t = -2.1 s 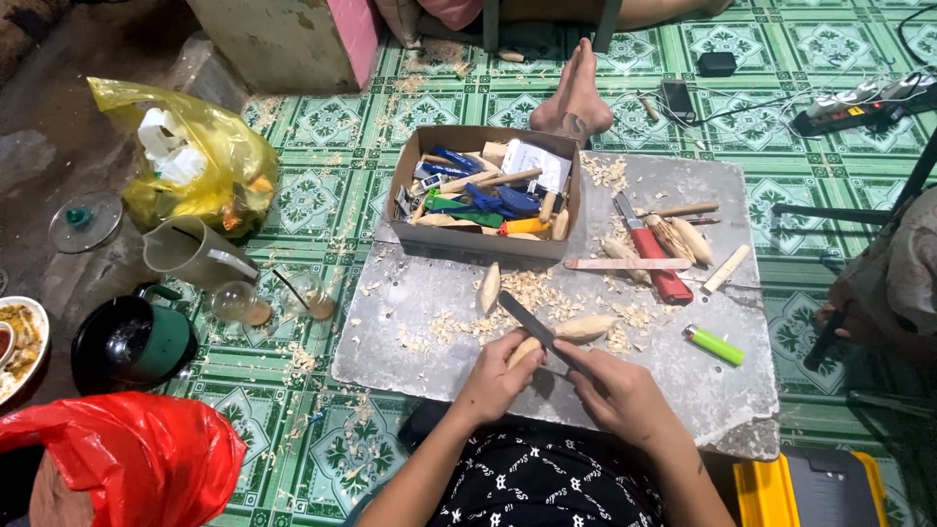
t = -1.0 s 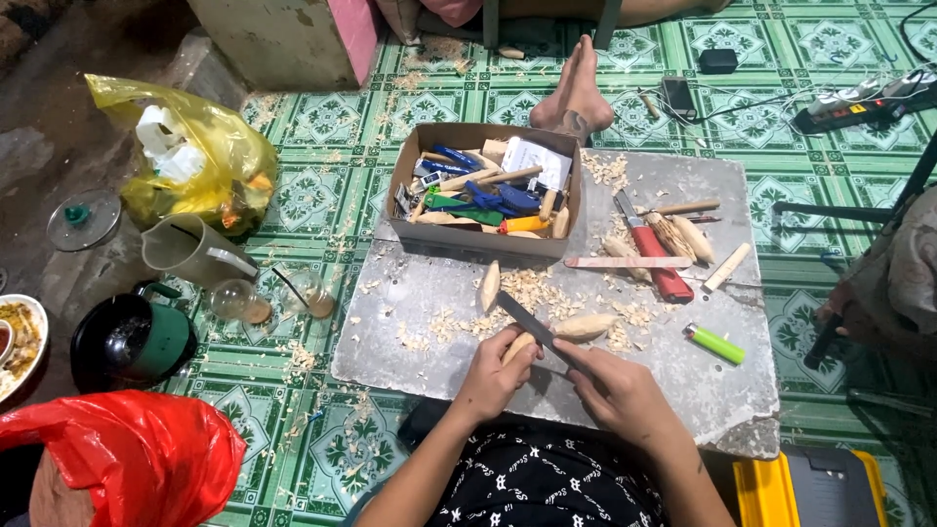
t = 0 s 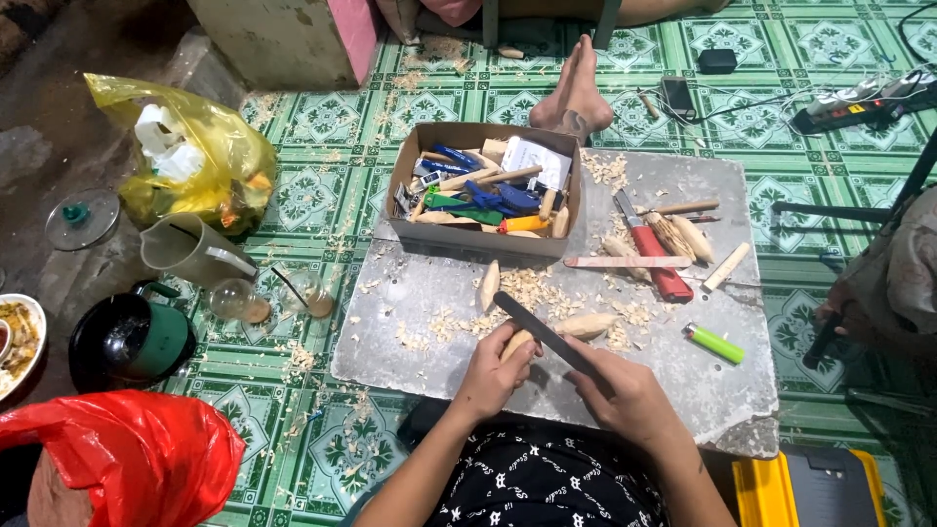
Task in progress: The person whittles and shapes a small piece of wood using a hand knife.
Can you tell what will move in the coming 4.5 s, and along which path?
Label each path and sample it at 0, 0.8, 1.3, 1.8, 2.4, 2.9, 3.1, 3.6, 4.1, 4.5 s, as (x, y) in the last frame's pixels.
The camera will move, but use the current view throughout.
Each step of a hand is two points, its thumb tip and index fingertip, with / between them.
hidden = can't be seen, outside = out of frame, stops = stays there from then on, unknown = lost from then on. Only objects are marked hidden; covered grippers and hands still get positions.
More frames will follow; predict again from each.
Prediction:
dark flat sanding file: (542, 331) (532, 330) (531, 324) (531, 323) (530, 320) (528, 315) stops
left hand: (534, 344)/(535, 353) (532, 338)/(541, 350) (540, 347)/(543, 355) (528, 338)/(543, 320) (528, 335)/(544, 317) (529, 330)/(541, 329) (529, 329)/(544, 319) stops

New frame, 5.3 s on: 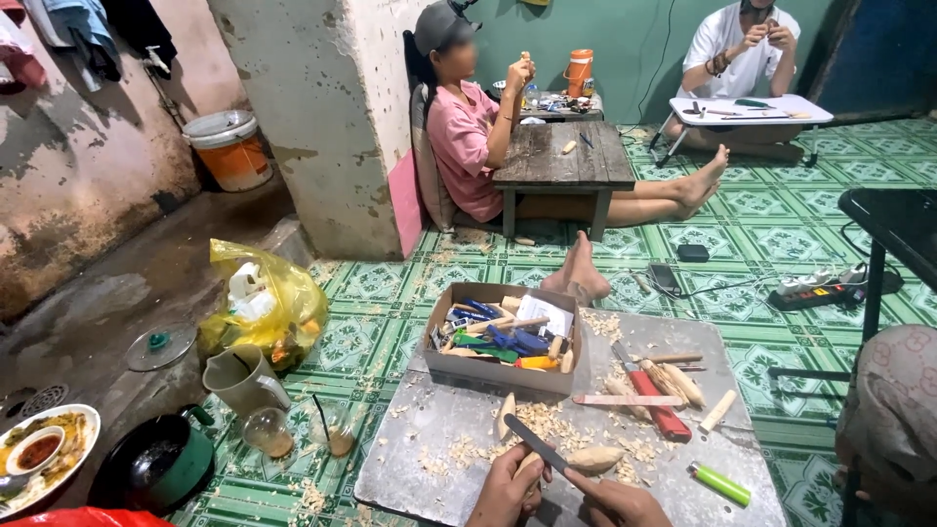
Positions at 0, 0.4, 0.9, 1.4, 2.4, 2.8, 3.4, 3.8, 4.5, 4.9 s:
left hand: (540, 456)/(556, 447) (541, 455)/(555, 446) (545, 457)/(550, 470) (540, 452)/(546, 464) (545, 456)/(547, 471) (542, 456)/(557, 447) (534, 454)/(542, 459) (537, 454)/(551, 441) (531, 453)/(544, 448) (539, 457)/(543, 471)

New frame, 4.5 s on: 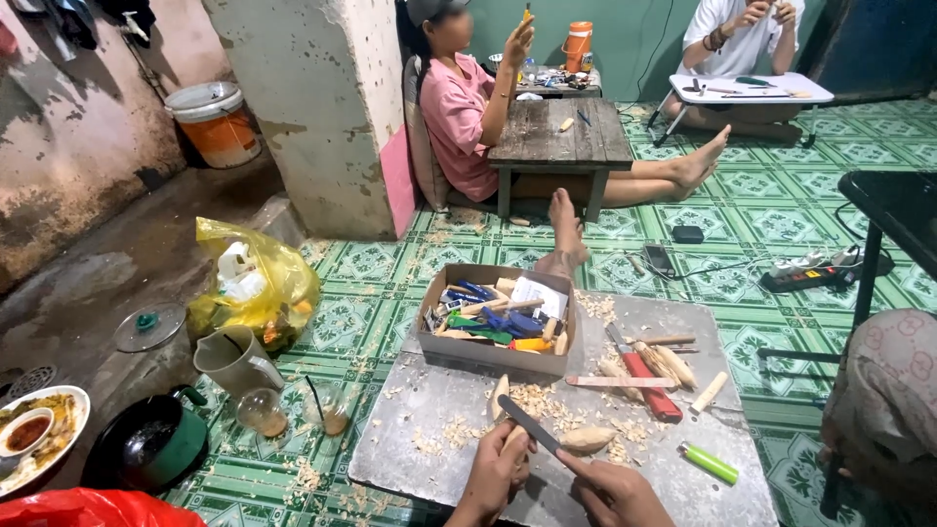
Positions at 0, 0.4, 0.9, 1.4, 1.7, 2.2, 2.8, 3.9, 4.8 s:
left hand: (526, 432)/(539, 427) (534, 436)/(538, 450) (541, 444)/(540, 459) (541, 445)/(541, 457) (527, 433)/(534, 451) (545, 450)/(548, 461) (528, 438)/(542, 420) (535, 443)/(548, 433) (528, 437)/(542, 419)

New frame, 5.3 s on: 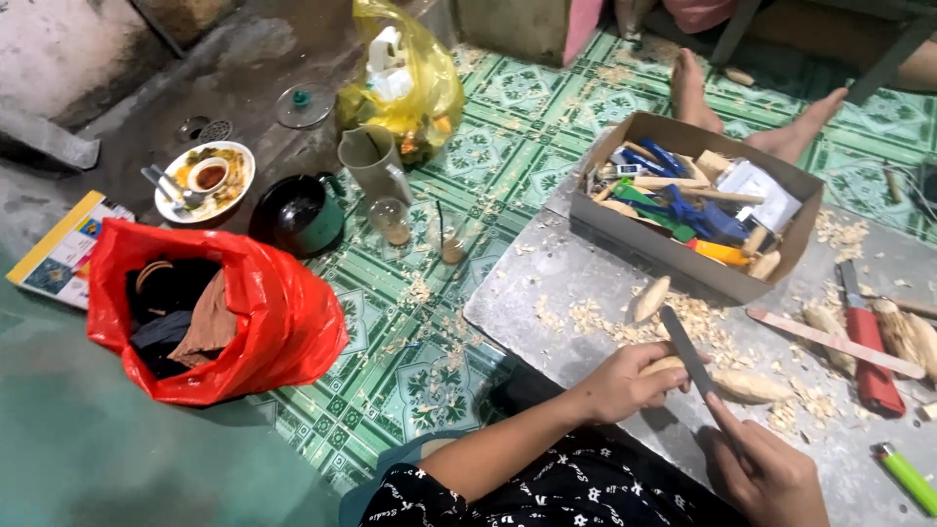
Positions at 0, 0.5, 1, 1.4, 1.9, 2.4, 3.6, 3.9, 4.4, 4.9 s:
left hand: (685, 371)/(708, 359) (684, 381)/(685, 393) (680, 370)/(688, 371) (682, 370)/(707, 355) (689, 382)/(702, 381) (687, 373)/(705, 367) (687, 372)/(712, 357) (674, 354)/(698, 345) (675, 352)/(698, 347) (686, 365)/(709, 357)

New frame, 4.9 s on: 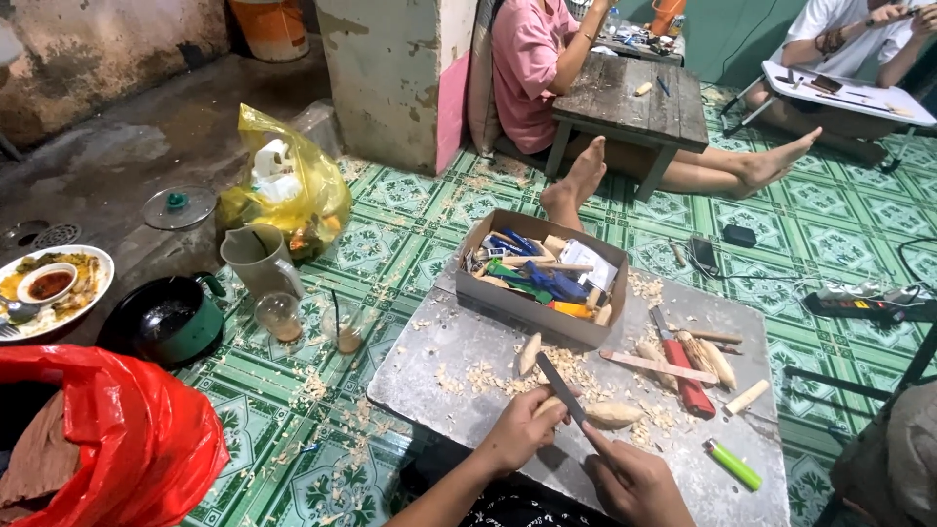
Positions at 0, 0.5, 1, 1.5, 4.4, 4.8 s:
dark flat sanding file: (564, 392) (563, 392) (563, 395) (562, 394) (578, 413) (577, 415)
left hand: (564, 404)/(580, 394) (558, 400)/(577, 393) (553, 395)/(572, 383) (562, 405)/(580, 393) (551, 398)/(563, 382) (549, 400)/(561, 386)

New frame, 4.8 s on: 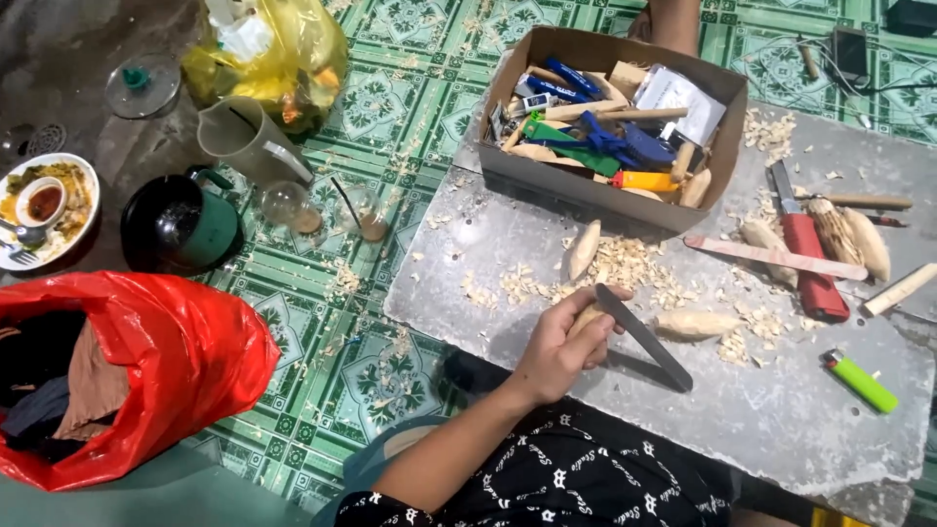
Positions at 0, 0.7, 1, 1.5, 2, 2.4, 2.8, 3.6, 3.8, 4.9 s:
small carved wood piece: (587, 319) (587, 314) (584, 314) (587, 311) (592, 310) (597, 331) (599, 334) (588, 326) (599, 334) (591, 329)
left hand: (605, 320)/(622, 297) (605, 317)/(626, 294) (604, 315)/(626, 294) (603, 316)/(625, 299) (606, 319)/(625, 299) (617, 330)/(634, 322) (621, 335)/(641, 323) (613, 328)/(638, 316) (620, 336)/(643, 323) (617, 334)/(637, 323)

